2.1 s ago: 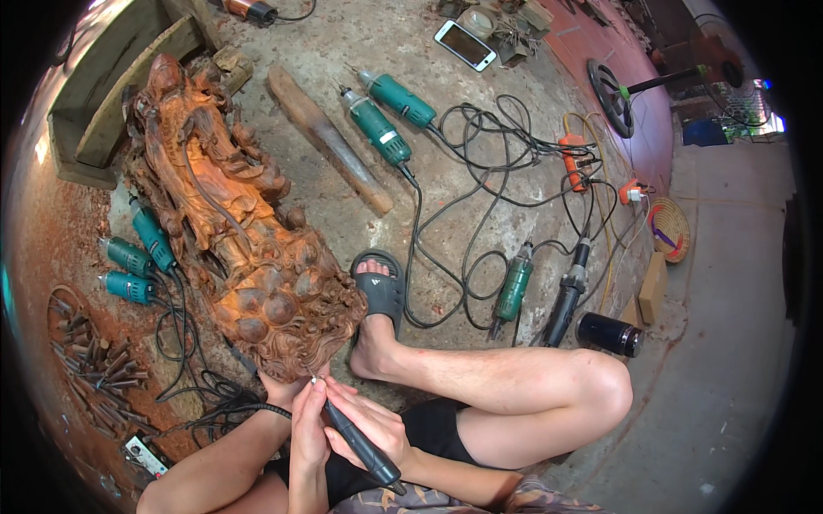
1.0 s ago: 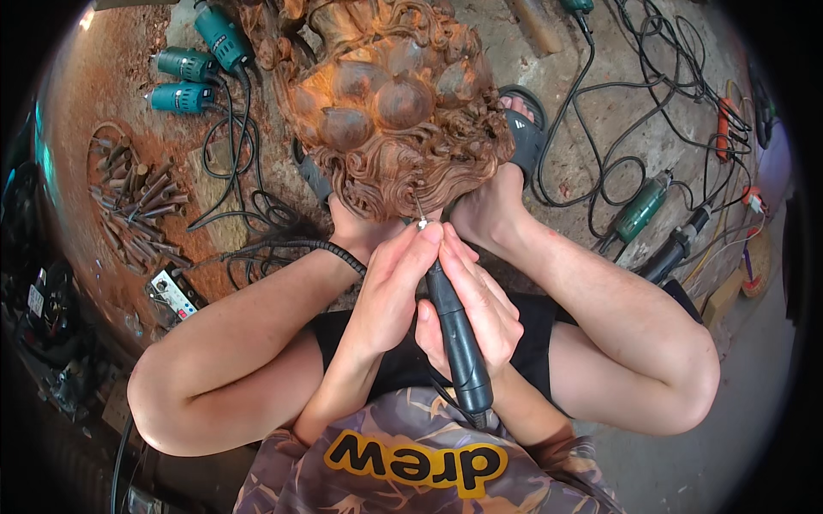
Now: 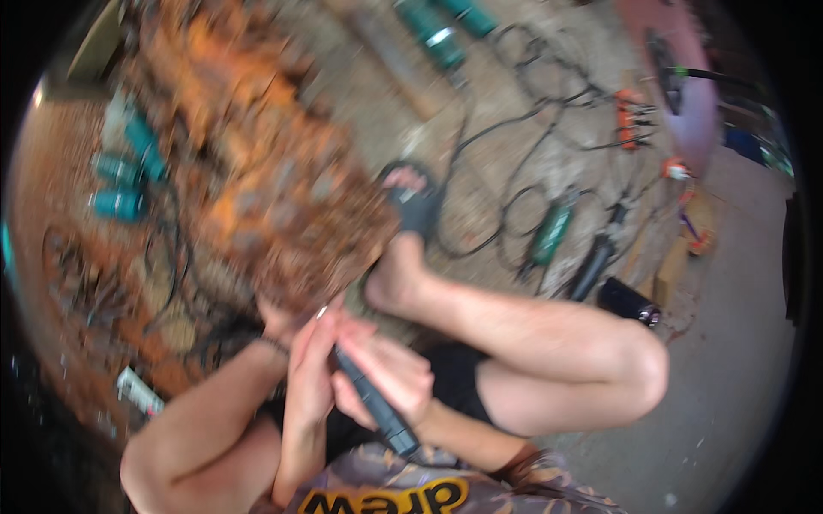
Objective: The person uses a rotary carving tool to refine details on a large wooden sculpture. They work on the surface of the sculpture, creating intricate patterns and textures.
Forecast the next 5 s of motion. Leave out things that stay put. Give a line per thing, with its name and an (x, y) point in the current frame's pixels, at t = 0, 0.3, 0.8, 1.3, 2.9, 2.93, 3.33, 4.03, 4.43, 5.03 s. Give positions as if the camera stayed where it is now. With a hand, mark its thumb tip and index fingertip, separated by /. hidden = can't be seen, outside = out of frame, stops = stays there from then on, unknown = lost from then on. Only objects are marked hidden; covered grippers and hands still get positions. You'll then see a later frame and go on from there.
black rotary carving handpiece: (374, 401) (371, 393) (368, 392) (369, 388) (358, 383) (358, 383) (367, 386) (365, 384) (364, 381) (364, 373)
left hand: (319, 314)/(353, 315) (313, 305)/(349, 313) (319, 306)/(349, 313) (318, 305)/(344, 285) (317, 310)/(340, 288) (317, 310)/(341, 288) (319, 305)/(344, 287) (316, 303)/(342, 286) (318, 299)/(343, 282) (319, 291)/(343, 275)

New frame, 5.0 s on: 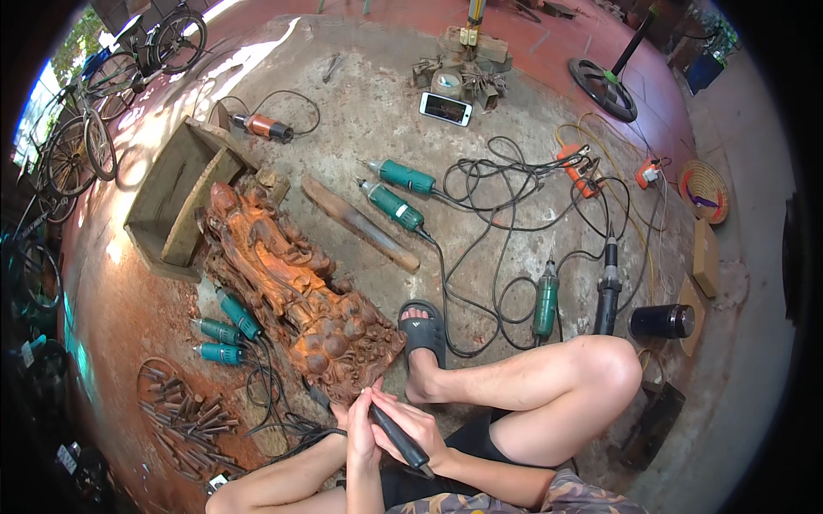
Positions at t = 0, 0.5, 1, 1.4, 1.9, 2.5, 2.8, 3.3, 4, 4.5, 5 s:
black rotary carving handpiece: (397, 436) (401, 436) (412, 435) (407, 430) (407, 431) (408, 430) (409, 430) (410, 429) (399, 442) (381, 455) outside
left hand: (363, 389)/(381, 382) (366, 388)/(387, 379) (378, 391)/(391, 384) (373, 388)/(393, 396) (372, 389)/(391, 401) (372, 388)/(393, 398) (374, 390)/(393, 399) (374, 389)/(394, 399) (363, 393)/(395, 398) (331, 422)/(363, 422) unknown
right hand: (375, 430)/(378, 394) (377, 427)/(379, 394) (381, 426)/(382, 392) (378, 423)/(377, 390) (378, 422)/(378, 391) (380, 421)/(378, 390) (380, 420)/(377, 390) (380, 420)/(379, 390) (375, 434)/(373, 403) (379, 448)/(372, 414) (397, 430)/(382, 406)

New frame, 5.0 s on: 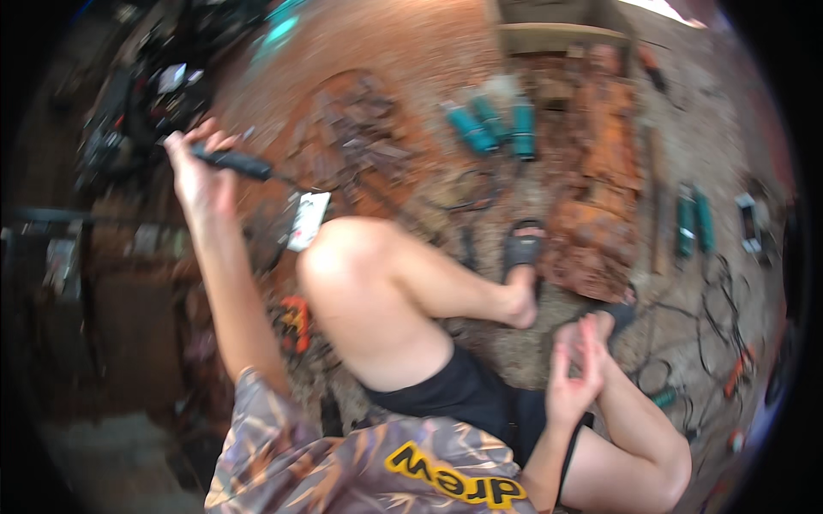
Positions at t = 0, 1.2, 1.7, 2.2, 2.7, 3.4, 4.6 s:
black rotary carving handpiece: (231, 161) (311, 276) hidden hidden hidden hidden hidden
left hand: (176, 129)/(196, 127) (331, 247)/(325, 242) (271, 207)/(272, 206) (283, 196)/(278, 195) (268, 88)/(259, 78) (569, 131)/(570, 123) (531, 194)/(535, 202)
right hand: (561, 348)/(583, 320) (572, 327)/(582, 299) (571, 351)/(576, 321) (542, 344)/(556, 320) (621, 495)/(650, 484) (628, 399)/(651, 409) (606, 365)/(619, 354)

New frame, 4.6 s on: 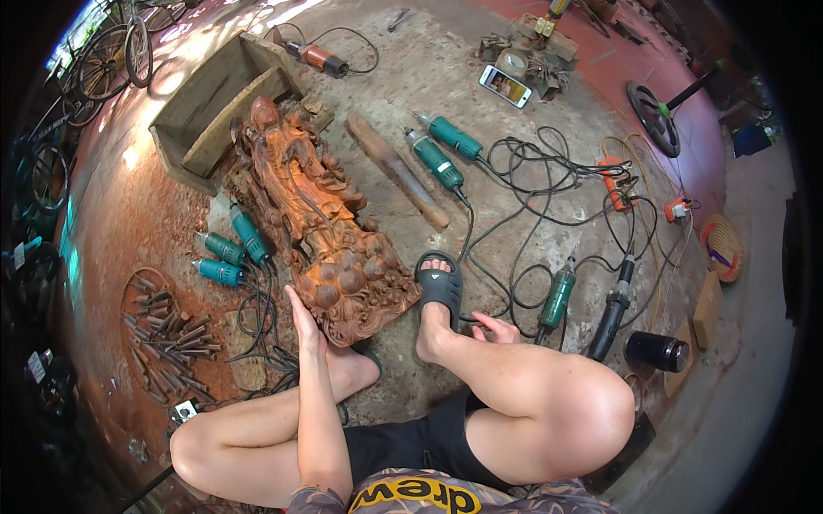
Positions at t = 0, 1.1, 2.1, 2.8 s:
green die grinder: (224, 248) (221, 246) (172, 270) (421, 382)
left hand: (287, 286)/(304, 280) (244, 255)/(242, 258) (159, 261)/(172, 240) (436, 386)/(400, 327)
right hand: (475, 331)/(477, 313) (426, 293)/(414, 290) (532, 334)/(536, 327) (440, 429)/(467, 356)

